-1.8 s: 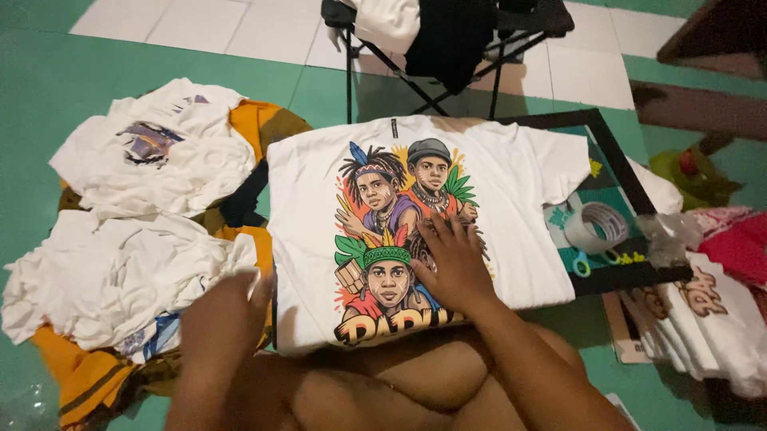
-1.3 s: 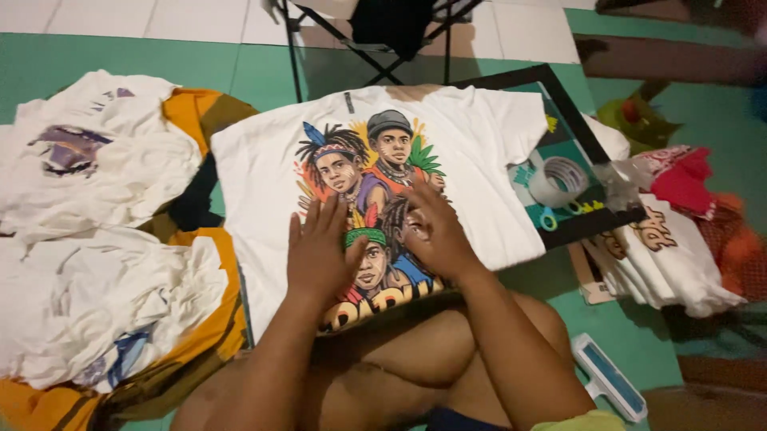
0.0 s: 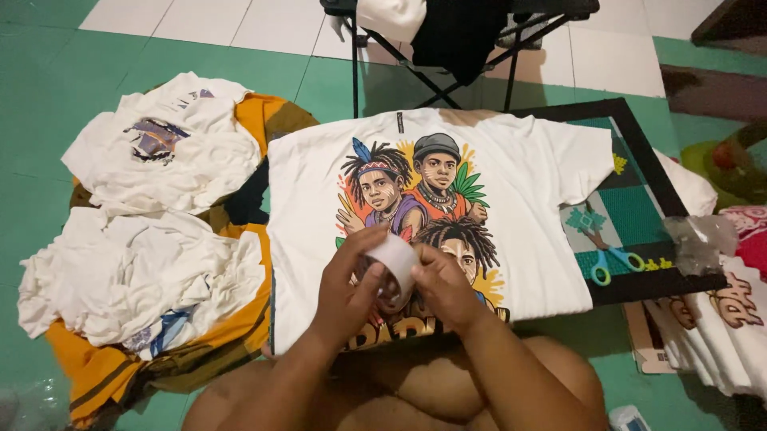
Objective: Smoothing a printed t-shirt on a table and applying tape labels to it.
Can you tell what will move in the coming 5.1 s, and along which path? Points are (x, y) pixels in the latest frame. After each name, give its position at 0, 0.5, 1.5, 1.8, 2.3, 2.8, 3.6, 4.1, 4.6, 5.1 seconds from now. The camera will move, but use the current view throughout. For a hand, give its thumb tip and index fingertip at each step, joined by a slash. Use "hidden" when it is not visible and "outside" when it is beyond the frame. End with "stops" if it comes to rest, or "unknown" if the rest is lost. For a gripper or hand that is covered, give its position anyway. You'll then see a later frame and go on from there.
roll of clear tape: (388, 271) (398, 269) (392, 275) (417, 259) (424, 264) (423, 269) (387, 282) stops
left hand: (379, 264)/(386, 234) (408, 298)/(396, 251) (405, 279)/(400, 243) (410, 295)/(427, 257) (414, 293)/(430, 281) (413, 289)/(420, 286) (375, 258)/(376, 263) (374, 267)/(377, 267) (379, 265)/(380, 267) (381, 266)/(375, 267)
right hand: (411, 268)/(401, 267) (420, 260)/(400, 262) (405, 287)/(395, 248) (447, 251)/(401, 245) (456, 237)/(408, 235) (452, 240)/(414, 240) (384, 297)/(378, 282) (382, 292)/(373, 281) (382, 292)/(376, 276) (382, 292)/(377, 266)

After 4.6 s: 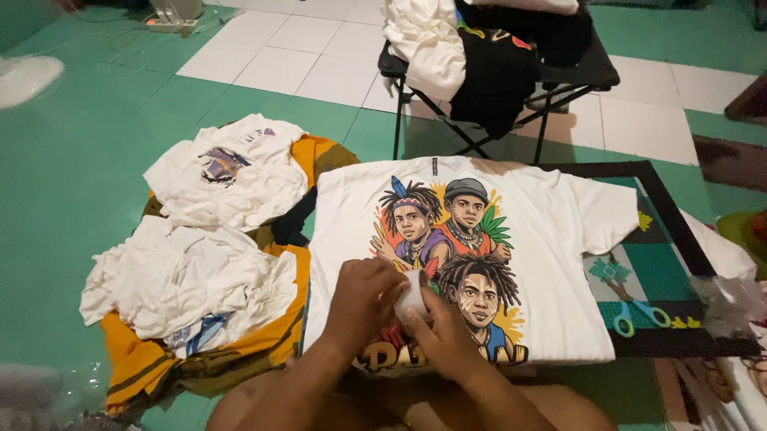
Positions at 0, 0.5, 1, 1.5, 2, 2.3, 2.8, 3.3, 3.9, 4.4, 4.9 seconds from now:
roll of clear tape: (410, 298) (412, 298) (417, 305) (421, 309) (425, 305) (427, 294) (433, 289) (433, 290) (434, 296) stops
left hand: (406, 284)/(405, 286) (406, 288)/(401, 289) (408, 303)/(395, 304) (408, 300)/(397, 306) (415, 309)/(394, 316) (413, 314)/(410, 291) (410, 299)/(409, 291) (413, 299)/(408, 296) (410, 297)/(423, 289) (406, 291)/(412, 287) (412, 298)/(420, 288)
right hand: (405, 310)/(401, 297) (406, 311)/(403, 288) (410, 316)/(408, 314) (417, 315)/(419, 320) (419, 321)/(427, 319) (418, 322)/(428, 316) (413, 314)/(424, 312) (415, 317)/(427, 317) (417, 318)/(437, 322) (427, 310)/(433, 305) (421, 319)/(432, 317)

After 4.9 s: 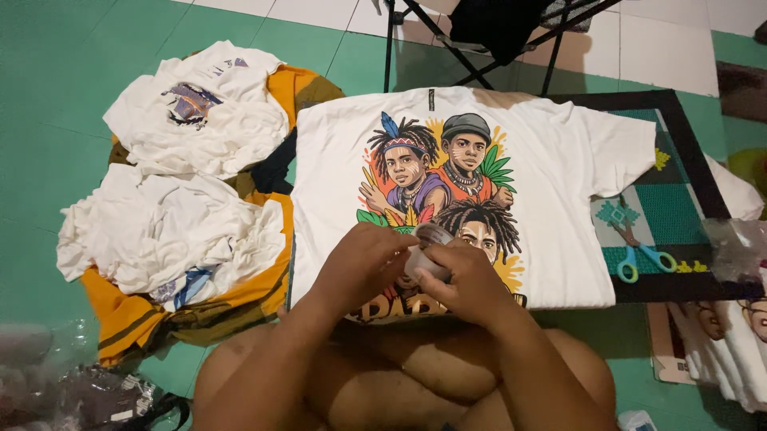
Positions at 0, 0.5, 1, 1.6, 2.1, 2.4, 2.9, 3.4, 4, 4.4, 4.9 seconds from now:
roll of clear tape: (429, 251) (431, 250) (427, 252) (435, 274) (432, 278) (429, 278) (438, 280) (418, 249) (409, 250) (411, 253) (397, 236)
left hand: (406, 252)/(415, 242) (411, 252)/(416, 248) (402, 257)/(399, 255) (419, 269)/(411, 267) (413, 269)/(426, 260) (416, 267)/(418, 267) (416, 255)/(422, 261) (416, 252)/(420, 253) (419, 256)/(408, 221) (427, 278)/(420, 251) (419, 261)/(399, 249)
right hand: (416, 273)/(428, 271) (418, 272)/(425, 268) (410, 278)/(424, 278) (434, 275)/(433, 275) (429, 273)/(431, 275) (429, 276)/(432, 278) (442, 243)/(436, 253) (421, 268)/(425, 247) (430, 245)/(431, 247) stops

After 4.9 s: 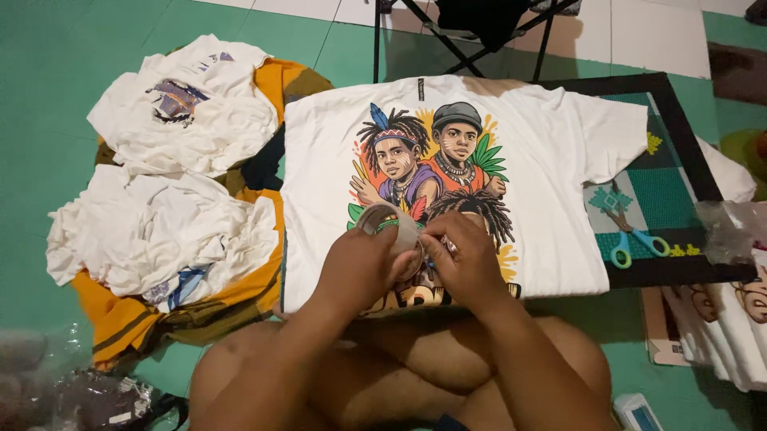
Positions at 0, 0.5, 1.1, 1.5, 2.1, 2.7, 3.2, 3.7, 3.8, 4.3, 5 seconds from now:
roll of clear tape: (388, 230) (371, 220) (377, 209) (372, 203) (377, 204) (376, 203) (374, 199) (382, 192) (382, 193) (382, 190) (375, 187)
left hand: (412, 254)/(391, 243) (396, 244)/(382, 222) (398, 229)/(392, 224) (404, 220)/(386, 220) (391, 230)/(383, 221) (395, 221)/(385, 222) (397, 217)/(385, 218) (387, 214)/(390, 219) (384, 214)/(389, 220) (386, 207)/(390, 209) (371, 214)/(372, 207)
right hand: (421, 236)/(422, 237) (423, 238)/(427, 232) (429, 230)/(432, 226) (432, 242)/(437, 242) (452, 222)/(454, 219) (451, 227)/(453, 225) (435, 239)/(439, 240) (402, 258)/(405, 264) (398, 261)/(401, 270) (397, 270)/(404, 275) (392, 269)/(399, 273)

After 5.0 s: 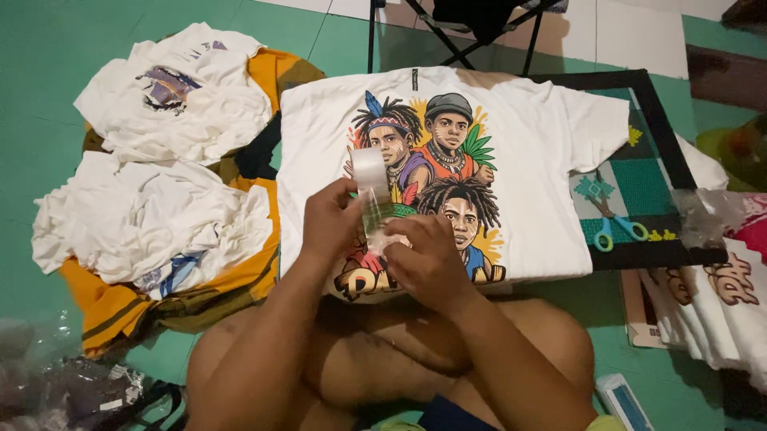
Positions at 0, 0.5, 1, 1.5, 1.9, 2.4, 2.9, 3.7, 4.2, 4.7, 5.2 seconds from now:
blue-handled scissors: (611, 221) (611, 221) (611, 221) (611, 221) (612, 230) (620, 230) (594, 214) (423, 190) (408, 190) stops
left hand: (365, 200)/(366, 193) (364, 191)/(366, 188) (375, 208)/(367, 189) (370, 205)/(363, 186) (373, 206)/(364, 191) (374, 206)/(364, 191) (375, 208)/(368, 187) (369, 206)/(363, 186) (377, 208)/(370, 188) stops
right hand: (386, 251)/(392, 255) (377, 253)/(383, 260) (381, 257)/(383, 244) (586, 223)/(592, 203) (605, 246)/(632, 231) (621, 254)/(632, 248) (589, 235)/(602, 213) (443, 200)/(438, 181) (432, 196)/(420, 180) (432, 197)/(419, 186) (436, 194)/(420, 190)

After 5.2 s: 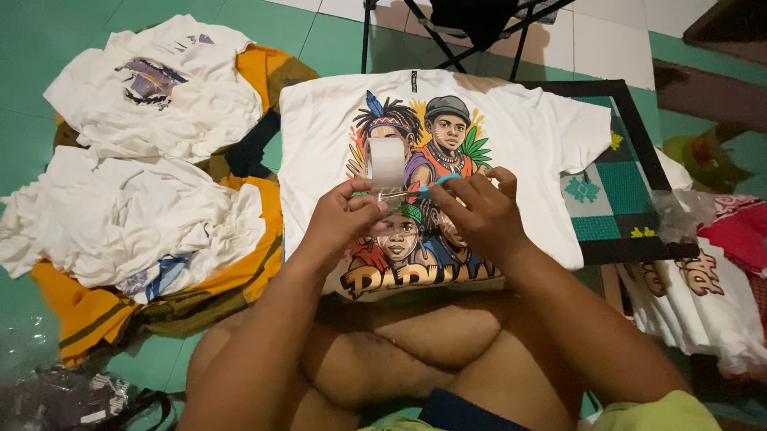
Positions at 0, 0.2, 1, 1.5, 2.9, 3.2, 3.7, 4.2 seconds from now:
roll of clear tape: (386, 163) (387, 163) (387, 168) (383, 167) (400, 177) stops
blue-handled scissors: (422, 189) (423, 189) (426, 188) (505, 175) (599, 210) stops
left hand: (385, 206)/(379, 187) (384, 208)/(378, 188) (389, 211)/(380, 184) (387, 208)/(376, 183) (403, 227)/(396, 198) (412, 232)/(402, 199) stops
right hand: (444, 191)/(430, 187) (444, 190)/(432, 187) (446, 192)/(435, 181) (511, 198)/(512, 170) (411, 203)/(412, 201) (416, 209)/(419, 205) (413, 204)/(421, 204) (408, 205)/(419, 204)

